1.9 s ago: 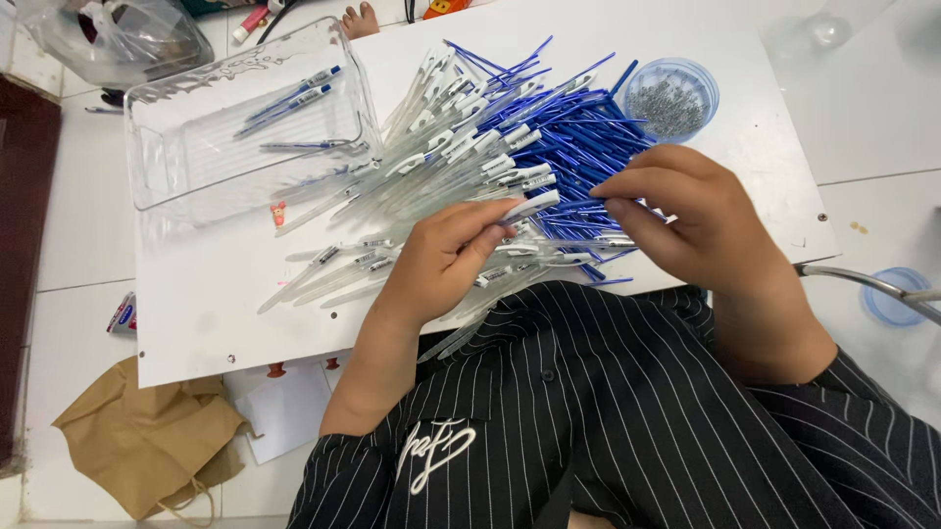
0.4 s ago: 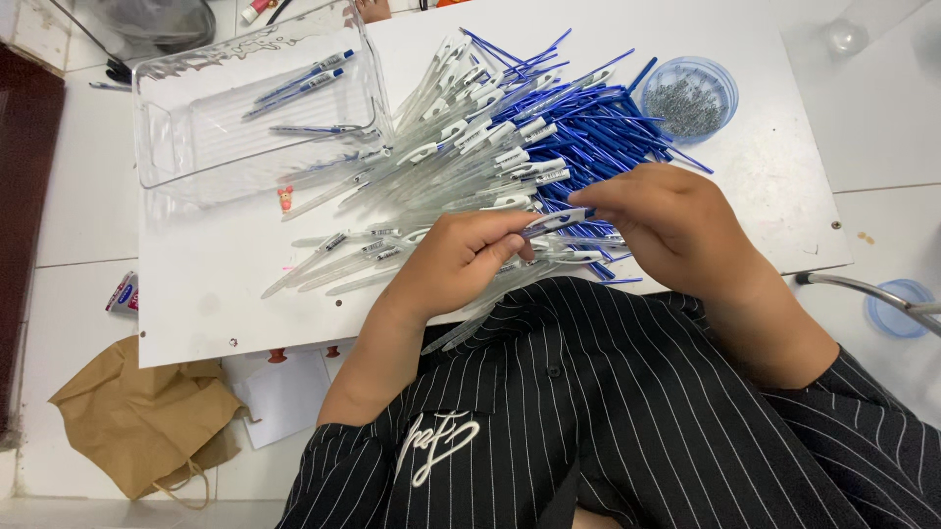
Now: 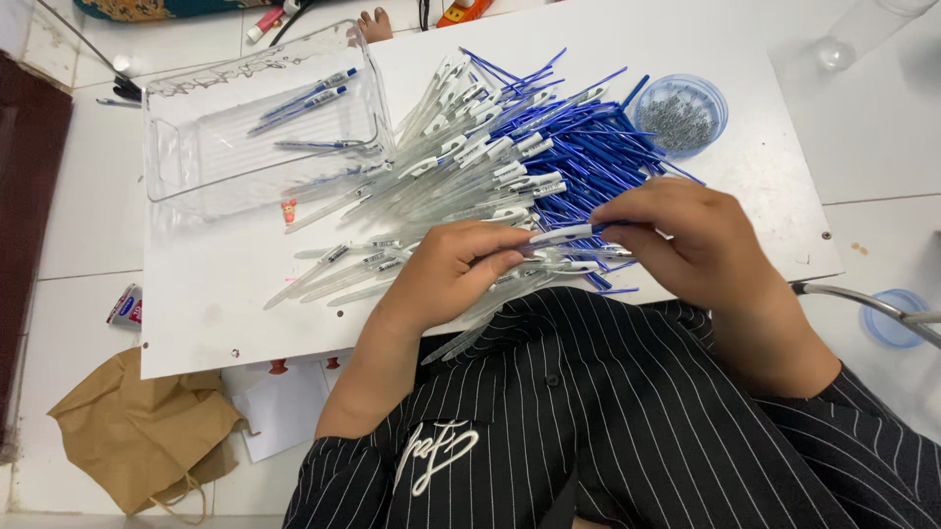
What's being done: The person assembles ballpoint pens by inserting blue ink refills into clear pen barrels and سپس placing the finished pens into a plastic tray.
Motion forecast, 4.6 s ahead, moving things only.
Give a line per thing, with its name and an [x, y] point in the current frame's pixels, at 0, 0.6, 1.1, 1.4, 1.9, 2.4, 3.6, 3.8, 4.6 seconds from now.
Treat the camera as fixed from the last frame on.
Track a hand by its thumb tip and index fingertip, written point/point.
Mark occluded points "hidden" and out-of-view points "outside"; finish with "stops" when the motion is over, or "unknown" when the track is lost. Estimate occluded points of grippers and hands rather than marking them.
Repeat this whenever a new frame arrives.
clear pen barrel with white clip: [535, 240] [536, 228] [540, 229] [542, 232] [331, 126] [296, 123] stops
left hand: [520, 256]/[537, 237] [522, 246]/[533, 222] [524, 247]/[538, 224] [527, 250]/[540, 225] [323, 142]/[328, 120] [321, 138]/[318, 120] [473, 191]/[487, 172] [477, 192]/[491, 176] [464, 183]/[479, 169]
right hand: [605, 224]/[593, 211] [605, 203]/[594, 200] [611, 192]/[603, 228] [609, 186]/[606, 246] [687, 147]/[676, 140] [709, 137]/[706, 138] [641, 137]/[635, 135] [647, 137]/[643, 129] [680, 113]/[672, 107]

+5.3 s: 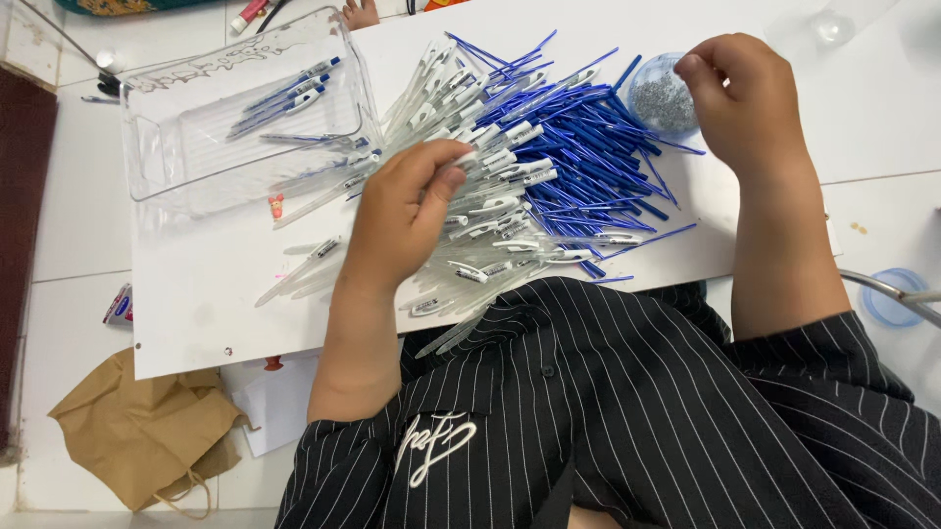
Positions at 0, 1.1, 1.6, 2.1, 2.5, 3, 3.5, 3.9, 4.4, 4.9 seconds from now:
clear pen barrel with white clip: [448, 166] [502, 217] [502, 232] [483, 225] [464, 212] [463, 205] [457, 196] [464, 195] [466, 197] [489, 216]
thin blue ink refill: hidden hidden hidden hidden hidden hidden hidden hidden [639, 159] [605, 175]
left hand: [456, 172]/[470, 153] [522, 221]/[538, 203] [528, 234]/[543, 215] [511, 225]/[522, 204] [489, 209]/[499, 187] [490, 203]/[497, 180] [476, 197]/[483, 177] [484, 195]/[491, 175] [479, 197]/[494, 179] [502, 214]/[521, 198]
right hand: [690, 65]/[683, 73] [547, 220]/[560, 219] [549, 217]/[551, 214] [574, 186]/[574, 191] [610, 188]/[607, 179] [607, 180]/[609, 169] [618, 157]/[615, 139] [585, 148]/[587, 144] [697, 121]/[693, 133] [691, 129]/[679, 139]

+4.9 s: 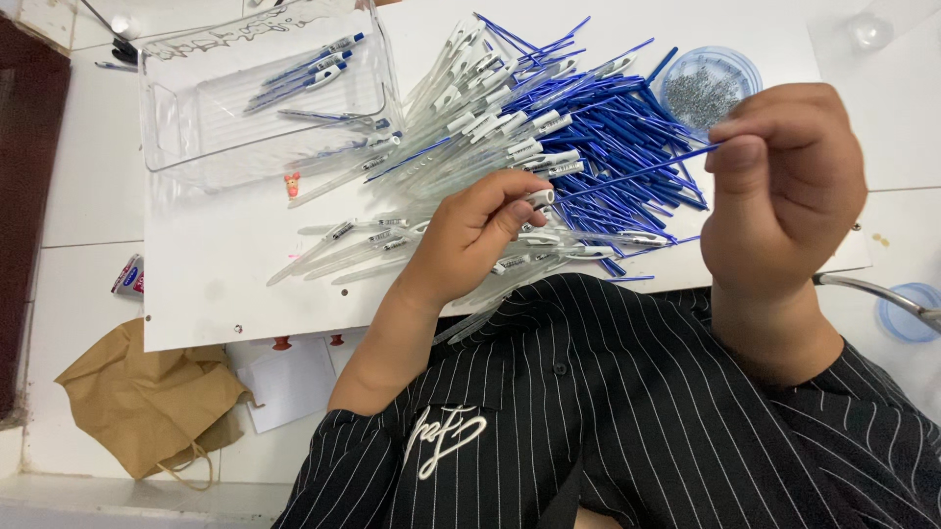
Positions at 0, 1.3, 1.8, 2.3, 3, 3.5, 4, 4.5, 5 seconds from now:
clear pen barrel with white clip: [513, 207] [503, 191] [510, 202] [518, 203] [529, 206] [536, 193] [540, 194] [287, 94] [305, 96]
blue pen plunger: hidden [612, 146] [591, 177] [589, 183] [586, 191] [611, 172] hidden hidden hidden
left hand: [527, 206]/[547, 191] [523, 194]/[536, 173] [533, 203]/[549, 183] [531, 210]/[550, 158] [538, 216]/[563, 164] [521, 204]/[533, 207] [530, 208]/[542, 210] [277, 106]/[274, 77] [412, 154]/[412, 137]
right hand: [741, 129]/[723, 138] [636, 152]/[629, 139] [625, 176]/[619, 165] [609, 185]/[603, 174] [591, 194]/[589, 187] [618, 170]/[621, 164] [612, 161]/[610, 172] [708, 118]/[708, 96] [708, 112]/[708, 102]

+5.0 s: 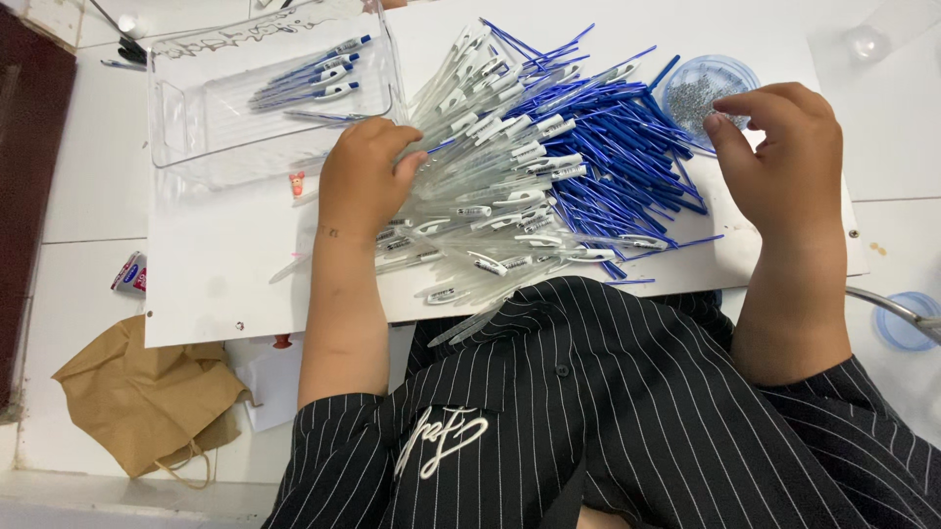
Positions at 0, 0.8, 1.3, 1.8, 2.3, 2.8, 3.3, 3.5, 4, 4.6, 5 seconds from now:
clear pen barrel with white clip: hidden [442, 134] [490, 128] [491, 129] [487, 123] [483, 123] [484, 128] [485, 126] [484, 126] [506, 145] [511, 151]
left hand: [420, 155]/[420, 139] [438, 155]/[458, 140] [486, 141]/[493, 125] [485, 141]/[493, 125] [477, 138]/[487, 122] [475, 137]/[483, 120] [475, 139]/[483, 124] [475, 137]/[482, 123] [475, 138]/[484, 123] [496, 158]/[510, 141] [500, 163]/[515, 146]
right hand: [713, 118]/[714, 109] [687, 109]/[689, 89] [644, 122]/[636, 122] [639, 119]/[638, 111] [709, 96]/[706, 90] [719, 99]/[713, 85] [715, 96]/[708, 91] [715, 96]/[712, 92] [738, 71]/[732, 54] [575, 131]/[571, 135] [579, 126]/[577, 138]

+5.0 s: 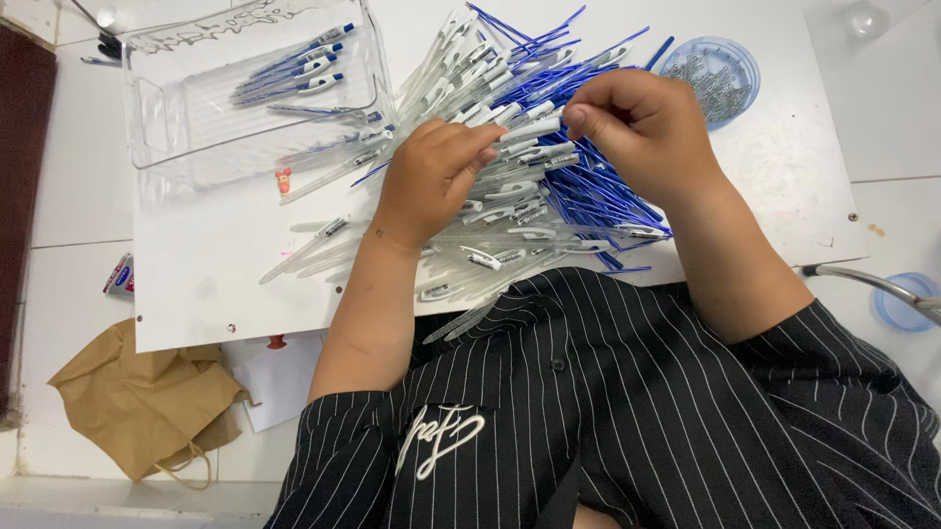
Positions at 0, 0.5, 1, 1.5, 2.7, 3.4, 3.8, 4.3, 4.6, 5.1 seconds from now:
clear pen barrel with white clip: [501, 140] [484, 119] [484, 118] [490, 121] [482, 110] [457, 107] [495, 124] [500, 140] [508, 138] [491, 131]
thin blue ink refill: hidden hidden [588, 91] [639, 52] hidden hidden hidden hidden hidden hidden
blue pen plunger: hidden hidden hidden hidden [636, 83] [595, 66] [572, 101] hidden hidden hidden
left hand: [491, 152]/[506, 134] [474, 136]/[485, 120] [473, 135]/[483, 117] [479, 137]/[489, 118] [472, 131]/[480, 111] [454, 118]/[470, 107] [485, 138]/[497, 124] [500, 144]/[507, 130] [501, 154]/[513, 143] [486, 144]/[495, 125]
right hand: [572, 112]/[570, 124] [604, 55]/[600, 57] [613, 88]/[610, 83] outside/[699, 3] [628, 96]/[650, 95] [613, 59]/[598, 58] [588, 96]/[594, 99] [557, 122]/[561, 115] [561, 120]/[546, 110] [570, 108]/[562, 109]

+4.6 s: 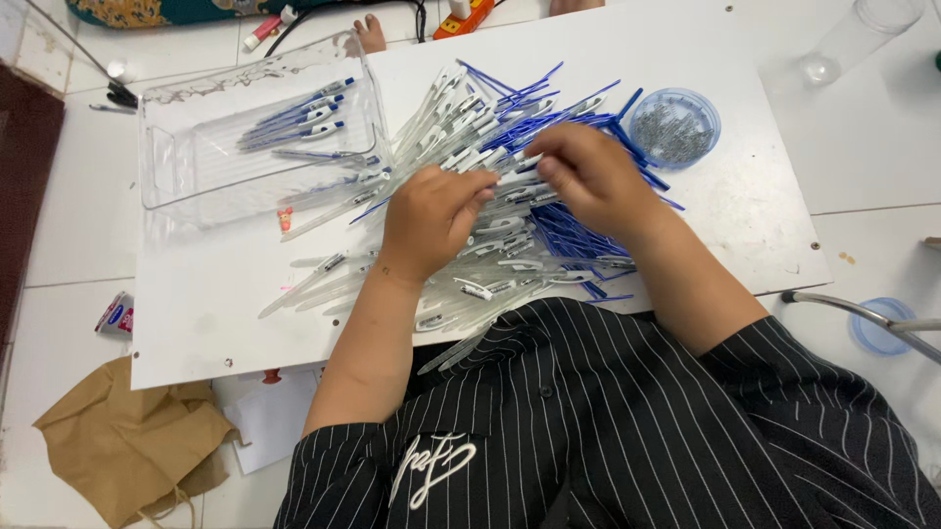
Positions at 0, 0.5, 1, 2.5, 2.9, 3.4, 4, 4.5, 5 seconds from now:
clear pen barrel with white clip: [493, 178] [477, 171] [484, 175] hidden [313, 133] stops
clear pen barrel with white clip: hidden hidden hidden hidden hidden hidden [459, 186] [454, 164] [455, 163]
left hand: [487, 192]/[498, 182] [473, 183]/[480, 167] [475, 188]/[484, 179] [312, 126]/[318, 105] [409, 147]/[414, 136] [466, 190]/[463, 179] [476, 194]/[476, 190] [453, 170]/[452, 170] [452, 169]/[452, 169]
right hand: [541, 161]/[527, 152] [548, 150]/[541, 152] [547, 149]/[537, 156] [597, 100]/[595, 100] [600, 107]/[589, 90] [579, 121]/[572, 119] [571, 121]/[560, 103] [673, 96]/[675, 104] [685, 106]/[673, 102]

